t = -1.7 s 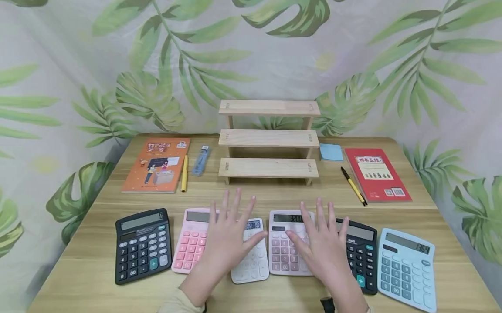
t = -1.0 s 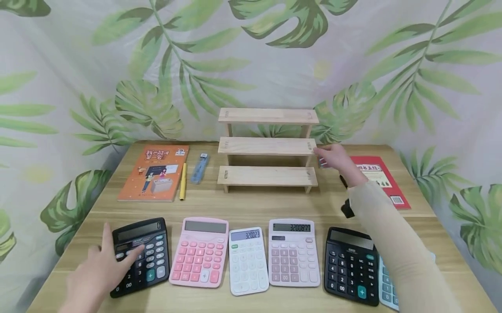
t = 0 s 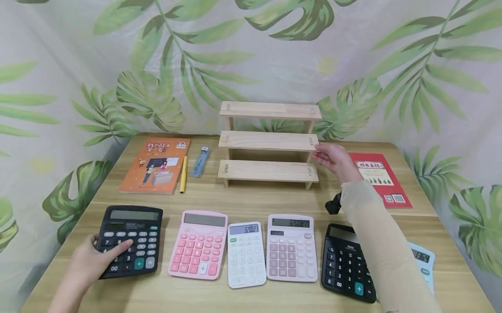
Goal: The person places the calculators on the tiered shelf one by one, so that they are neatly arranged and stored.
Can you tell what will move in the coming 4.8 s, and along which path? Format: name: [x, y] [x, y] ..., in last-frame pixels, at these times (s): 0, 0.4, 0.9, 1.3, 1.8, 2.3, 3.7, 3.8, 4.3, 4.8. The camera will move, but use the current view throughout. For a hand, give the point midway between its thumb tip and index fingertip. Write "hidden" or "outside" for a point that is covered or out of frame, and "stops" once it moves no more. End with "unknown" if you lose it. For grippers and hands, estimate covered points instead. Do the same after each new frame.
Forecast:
black calculator with grey keys: [129, 242] [171, 193] [249, 175] [249, 167] stops
pink calculator: [199, 244] [199, 244] [199, 244] [199, 244] [199, 244] [199, 244] [189, 245] [189, 243] [266, 198] [292, 172]
left hand: [109, 235] [155, 198] [231, 180] [233, 173] [230, 185] [211, 183] [173, 247] [171, 245] [245, 206] [277, 180]

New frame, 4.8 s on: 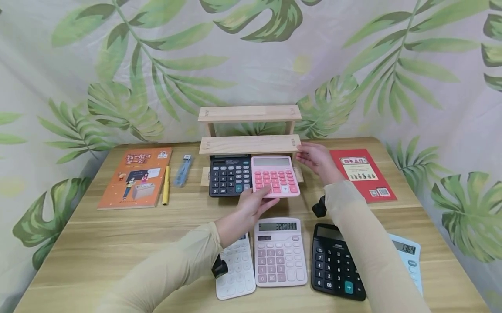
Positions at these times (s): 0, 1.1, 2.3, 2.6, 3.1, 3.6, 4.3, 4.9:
small white calculator: [235, 268] [235, 268] [234, 261] [229, 260] [214, 218] [227, 148] [225, 144] [224, 144]
left hand: [260, 184] [266, 186] [215, 246] [212, 245] [202, 202] [208, 143] [208, 138] [219, 155]

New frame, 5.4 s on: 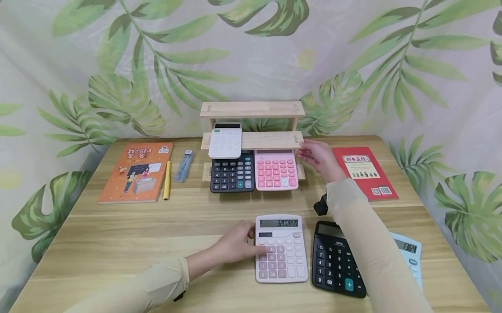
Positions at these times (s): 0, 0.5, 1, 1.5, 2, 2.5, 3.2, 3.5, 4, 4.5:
pale lilac calculator: [281, 248] [278, 249] [275, 188] [276, 140] [275, 138] [276, 138] [269, 138] stops
left hand: [255, 238] [254, 240] [245, 182] [250, 139] [254, 143] [255, 143] unknown
right hand: [290, 142] [291, 142] [291, 142] [291, 141] [291, 142] [291, 142] [291, 142] [291, 142] [306, 149] [400, 267]

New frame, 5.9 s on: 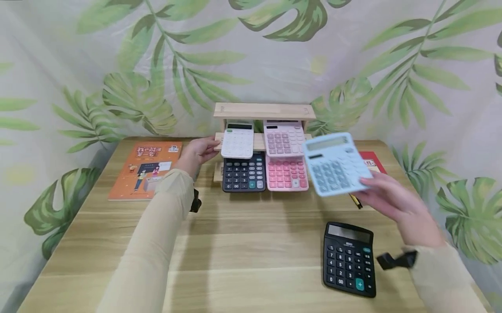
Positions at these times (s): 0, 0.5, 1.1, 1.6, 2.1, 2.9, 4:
black calculator with black keys: [349, 258] [349, 258] [349, 258] [349, 258] [349, 258] [328, 247] [282, 113]
light blue calculator: [336, 164] [248, 112] [239, 104] stops
right hand: [343, 175] [256, 120] [243, 121] [269, 164] [354, 268] [335, 249] [293, 123]

